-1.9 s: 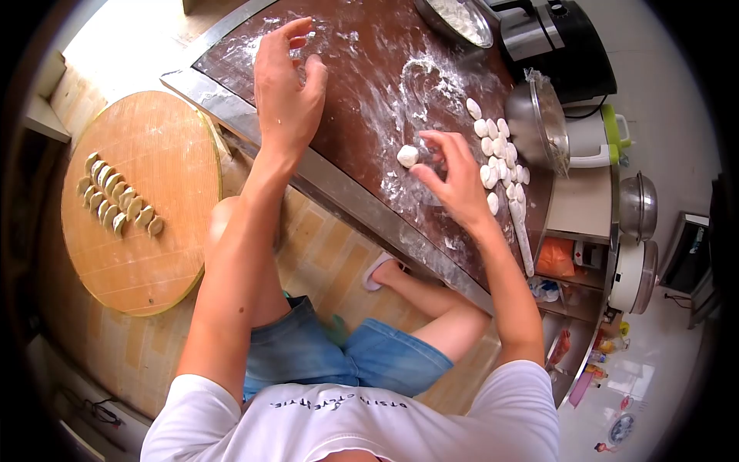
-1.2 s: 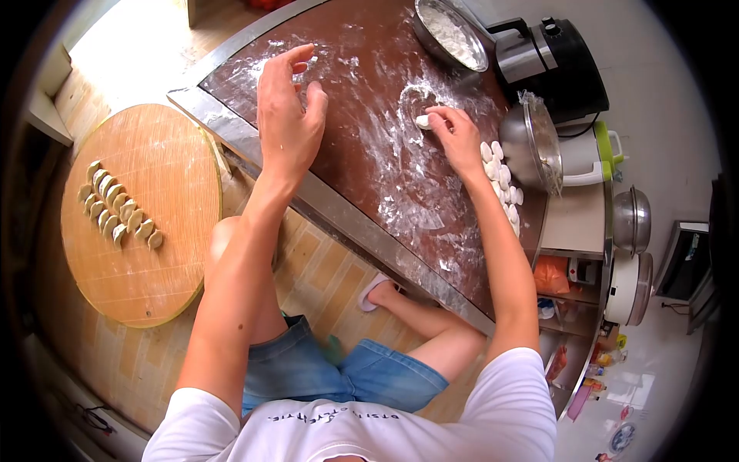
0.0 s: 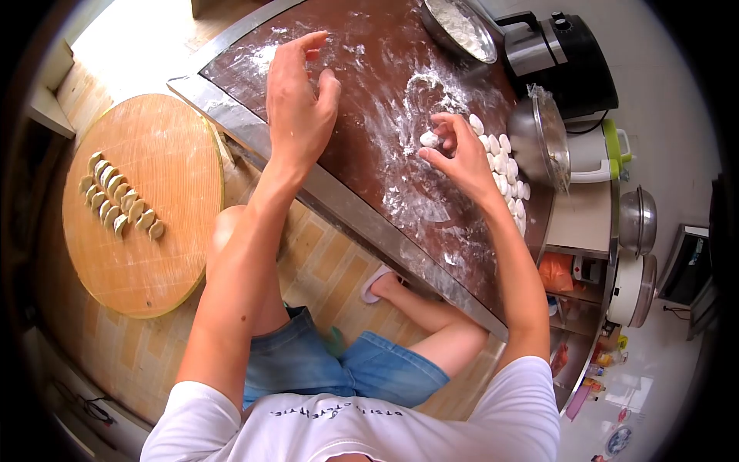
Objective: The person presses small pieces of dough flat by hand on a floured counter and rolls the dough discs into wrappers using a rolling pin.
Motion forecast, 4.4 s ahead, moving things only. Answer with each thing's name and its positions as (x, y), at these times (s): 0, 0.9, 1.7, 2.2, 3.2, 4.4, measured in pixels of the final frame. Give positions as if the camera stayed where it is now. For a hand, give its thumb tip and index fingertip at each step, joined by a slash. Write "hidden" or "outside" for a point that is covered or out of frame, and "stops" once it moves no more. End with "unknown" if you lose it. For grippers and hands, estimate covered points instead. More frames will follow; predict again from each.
small dough piece: (430, 139) hidden (479, 169) (476, 162) (476, 162) hidden
floured rolling pin: (522, 251) (522, 251) (522, 251) (522, 251) (578, 300) (577, 299)
pile of dough discs: (502, 167) (502, 167) (502, 167) (502, 167) (502, 170) (527, 179)
left hand: (327, 73)/(325, 39) (321, 74)/(322, 39) (267, 74)/(247, 38) (255, 62)/(211, 43) (517, 216)/(529, 210) (538, 217)/(545, 215)
right hand: (425, 150)/(437, 134) (386, 149)/(409, 111) (480, 160)/(484, 160) (313, 89)/(320, 70) (567, 286)/(558, 276) (560, 286)/(553, 276)

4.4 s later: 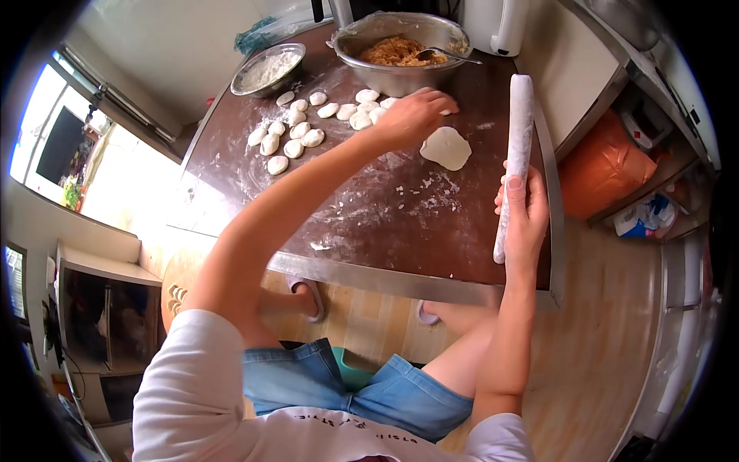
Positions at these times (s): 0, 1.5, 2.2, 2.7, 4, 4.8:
floured rolling pin: (516, 165) (551, 185) (546, 184) (540, 182) (541, 185) (358, 263)
irregular flat dough wrapper: (446, 148) (444, 152) (460, 153) stops
left hand: (442, 119)/(453, 108) (431, 145)/(423, 134) (451, 109)/(454, 105) (462, 168)/(467, 136) (354, 113)/(352, 106) (311, 139)/(311, 129)
right hand: (514, 172)/(506, 167) (537, 183)/(531, 179) (530, 181)/(526, 177) (527, 181)/(523, 177) (532, 183)/(526, 177) (404, 260)/(396, 234)

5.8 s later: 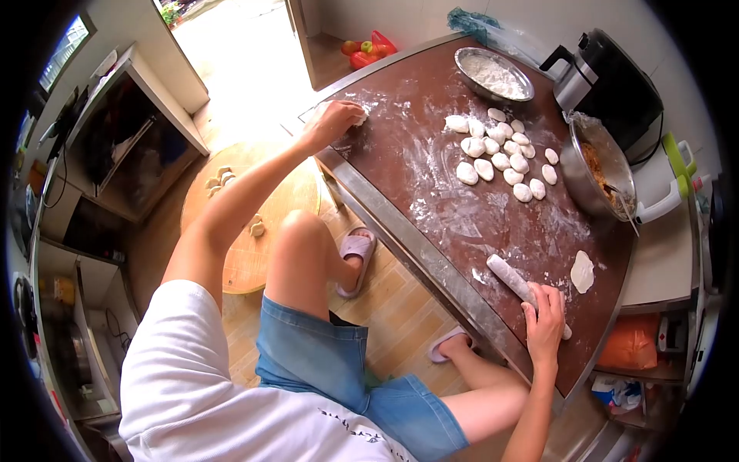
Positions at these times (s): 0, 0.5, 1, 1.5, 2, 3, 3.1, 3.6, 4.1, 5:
floured rolling pin: (530, 295) (529, 296) (532, 303) (535, 290) (537, 278) (538, 274) (531, 294) (526, 299) (536, 270) (535, 281)
round dough disc: (359, 115) (405, 136) (500, 268) (502, 258) (501, 251) (500, 251) (498, 254) (507, 255) (501, 242) (502, 244)
left hand: (357, 117)/(363, 112) (406, 132)/(401, 127) (505, 258)/(510, 254) (510, 257)/(511, 248) (514, 253)/(515, 245) (510, 251)/(512, 246) (510, 254)/(512, 248) (514, 250)/(516, 246) (518, 252)/(518, 243) (514, 245)/(515, 240)
right hand: (527, 306)/(532, 286) (527, 307)/(533, 286) (525, 279)/(548, 259) (534, 252)/(555, 237) (539, 238)/(558, 226) (536, 229)/(554, 215) (525, 264)/(543, 246) (523, 272)/(541, 256) (541, 229)/(556, 217) (531, 250)/(546, 237)

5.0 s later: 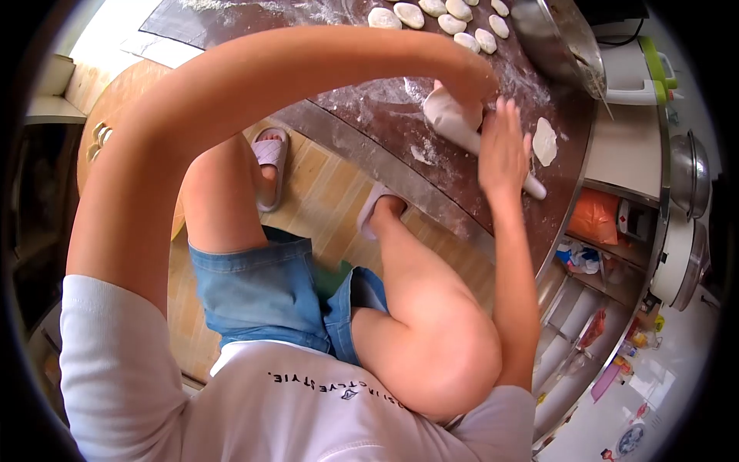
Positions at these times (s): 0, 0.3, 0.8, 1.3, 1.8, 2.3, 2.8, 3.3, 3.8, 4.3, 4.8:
floured rolling pin: (494, 155) (497, 132) (491, 163) (491, 173) (491, 146) (493, 138) (492, 168) (490, 179) (494, 149) (495, 135) (491, 174)
round dough disc: (448, 110) (444, 94) (447, 108) (448, 110) (449, 104) (454, 98) (444, 106) (456, 123) (454, 113) (463, 98) (451, 112)
left hand: (466, 112)/(464, 104) (470, 108)/(468, 99) (464, 109)/(470, 104) (464, 105)/(469, 100) (466, 104)/(479, 104) (467, 102)/(476, 98) (467, 109)/(470, 103) (475, 117)/(471, 111) (479, 118)/(473, 106) (475, 104)/(481, 96) (468, 110)/(477, 107)
right hand: (488, 118)/(504, 102) (499, 85)/(517, 77) (483, 129)/(503, 115) (479, 147)/(500, 131) (496, 101)/(514, 93) (500, 94)/(515, 86) (481, 141)/(500, 125) (479, 163)/(499, 144) (501, 110)/(517, 100) (509, 89)/(525, 85) (486, 155)/(502, 138)

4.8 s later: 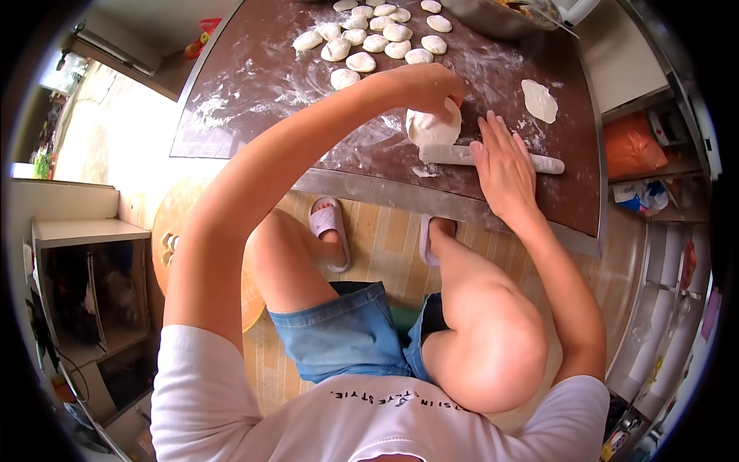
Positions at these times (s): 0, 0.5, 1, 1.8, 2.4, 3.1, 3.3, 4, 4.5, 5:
floured rolling pin: (492, 158) (488, 128) (494, 176) (494, 170) (499, 173) (495, 131) (493, 166) (494, 161) (495, 171) (494, 165)
round dough disc: (433, 124) (439, 119) (465, 106) (516, 94) stops
round dough disc: (419, 57) (419, 57) (419, 57) (371, 101) (453, 141) (441, 120) (444, 131) (442, 124) (447, 114) (236, 89)
left hand: (444, 114)/(452, 107) (444, 107)/(445, 101) (477, 99)/(478, 88) (359, 109)/(369, 97) (448, 136)/(450, 118) (445, 112)/(445, 106) (443, 120)/(438, 116) (445, 117)/(445, 111) (446, 108)/(452, 101) (237, 88)/(228, 82)
right hand: (475, 144)/(487, 121) (466, 82)/(480, 68) (476, 186)/(492, 143) (473, 175)/(479, 143) (477, 174)/(481, 144) (470, 88)/(482, 67) (474, 152)/(485, 122) (474, 150)/(484, 120) (481, 169)/(493, 138) (481, 154)/(485, 123)

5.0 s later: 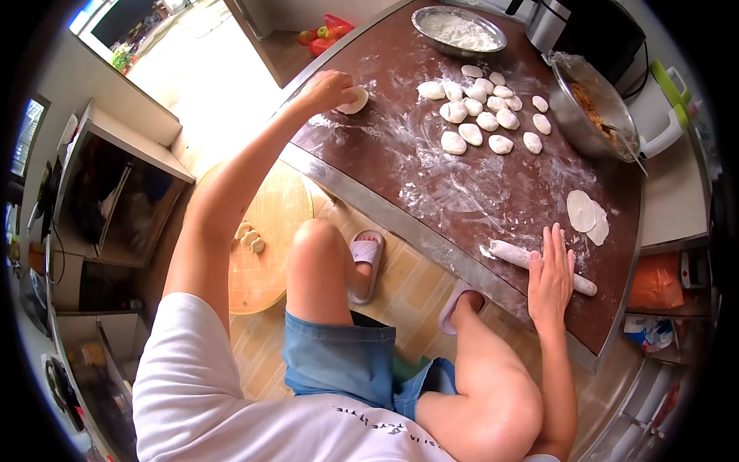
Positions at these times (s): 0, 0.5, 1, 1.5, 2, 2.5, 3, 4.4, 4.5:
floured rolling pin: (543, 267) (543, 273) (541, 271) (545, 257) (546, 236) (549, 241) (547, 256) (540, 267) (544, 258)
round dough disc: (352, 100) (503, 223) (508, 229) (508, 223) (505, 213) (501, 217) (507, 221) stops
left hand: (354, 100)/(348, 91) (502, 212)/(502, 205) (517, 220)/(514, 213) (517, 213)/(513, 207) (520, 210)/(519, 204) (515, 208)/(516, 202) (519, 210)/(522, 204) (520, 211)/(525, 206) (519, 213)/(526, 209)
right hand: (537, 254)/(549, 229) (527, 266)/(546, 240) (532, 258)/(547, 237) (537, 228)/(554, 211) (545, 195)/(559, 183) (539, 201)/(555, 187) (534, 226)/(549, 209) (528, 255)/(543, 235) (534, 231)/(550, 214)

